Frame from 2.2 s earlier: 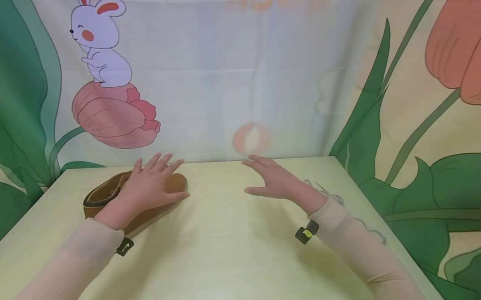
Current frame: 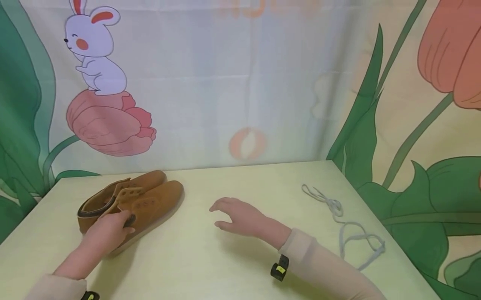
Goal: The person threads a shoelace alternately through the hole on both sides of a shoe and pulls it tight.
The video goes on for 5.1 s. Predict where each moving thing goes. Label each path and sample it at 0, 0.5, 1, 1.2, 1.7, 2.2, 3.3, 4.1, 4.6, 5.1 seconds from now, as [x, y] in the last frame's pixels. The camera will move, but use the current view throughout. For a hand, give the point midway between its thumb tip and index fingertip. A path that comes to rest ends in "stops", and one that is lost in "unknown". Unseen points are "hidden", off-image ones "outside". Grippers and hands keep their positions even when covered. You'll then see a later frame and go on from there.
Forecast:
brown suede shoe: [141, 215] [140, 216] [147, 217] [151, 219] [173, 224] [193, 227] [216, 227] stops
light gray shoelace: [361, 242] [361, 242] [361, 242] [361, 242] [361, 242] [361, 242] [361, 242] [361, 242] [351, 243] [344, 244]
left hand: [139, 218] [141, 219] [147, 223] [152, 225] [168, 229] [186, 231] [203, 228] [196, 228] stops
right hand: [211, 210] [217, 207] [233, 202] [236, 203] [242, 207] [244, 211] [260, 209] [329, 231] unknown

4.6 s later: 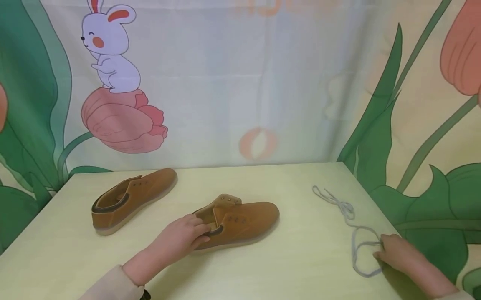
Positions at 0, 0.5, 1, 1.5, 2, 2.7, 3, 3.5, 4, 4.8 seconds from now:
light gray shoelace: [370, 249] [366, 250] [361, 245] [316, 229] [264, 229] [264, 235] [264, 221] [266, 217] [271, 242] [270, 242]
left hand: [207, 226] [208, 226] [208, 226] [208, 226] [208, 226] [224, 211] [232, 211] stops

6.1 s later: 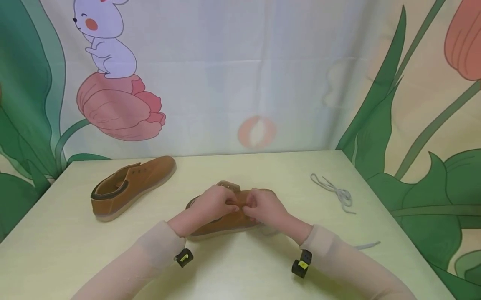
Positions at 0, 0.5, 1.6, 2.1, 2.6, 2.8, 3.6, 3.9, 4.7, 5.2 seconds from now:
light gray shoelace: [268, 231] [269, 230] [265, 233] [256, 241] [247, 204] [246, 201] [245, 215] stops
left hand: [233, 202] [233, 203] [231, 204] [231, 203] [231, 203] [231, 204] [227, 178] [226, 182] stops
right hand: [241, 203] [236, 204] [237, 180] [245, 141] [275, 100] [288, 92] [256, 160] [247, 177] [236, 189] [231, 183]

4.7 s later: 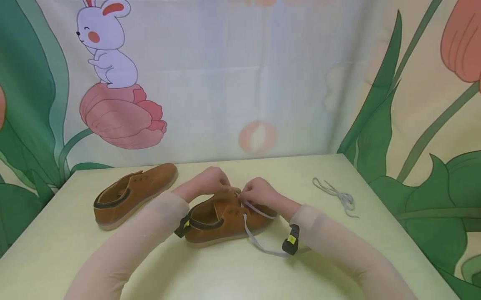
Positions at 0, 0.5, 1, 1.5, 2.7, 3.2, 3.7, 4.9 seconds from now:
light gray shoelace: [246, 219] [246, 220] [246, 218] [246, 218] [244, 212] [245, 215] [247, 220] [249, 230]
left hand: [226, 187] [226, 188] [226, 188] [222, 190] [220, 182] [221, 198] [226, 205] [228, 207]
right hand: [237, 194] [232, 188] [231, 186] [237, 160] [257, 108] [246, 143] [250, 194] [233, 208]

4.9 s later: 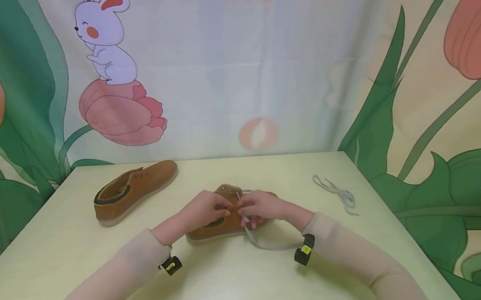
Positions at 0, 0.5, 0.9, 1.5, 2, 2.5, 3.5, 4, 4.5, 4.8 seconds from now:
light gray shoelace: [249, 227] [247, 224] [245, 214] [242, 209] [243, 212] [244, 212] [248, 219] [248, 219] [249, 203] [248, 202]
left hand: [228, 205] [226, 205] [225, 207] [225, 206] [224, 207] [220, 210] [223, 185] stops
right hand: [233, 206] [231, 193] [226, 156] [206, 127] [189, 143] [192, 153] [295, 229] [283, 194] [262, 142] [253, 143]

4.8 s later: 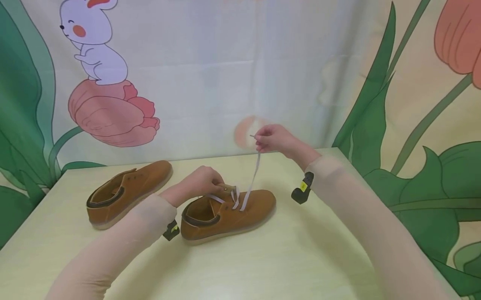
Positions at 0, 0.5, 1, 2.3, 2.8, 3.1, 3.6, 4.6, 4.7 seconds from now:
light gray shoelace: [243, 201] [241, 199] [238, 199] [238, 202] [236, 198] stops
left hand: [219, 186] [219, 185] [218, 184] [211, 187] [213, 188] [213, 188] [212, 187] [219, 200] [219, 200]
right hand: [248, 142] [232, 171] [223, 178] [221, 187] [221, 167] [226, 150] [221, 144] [226, 166] [226, 166]

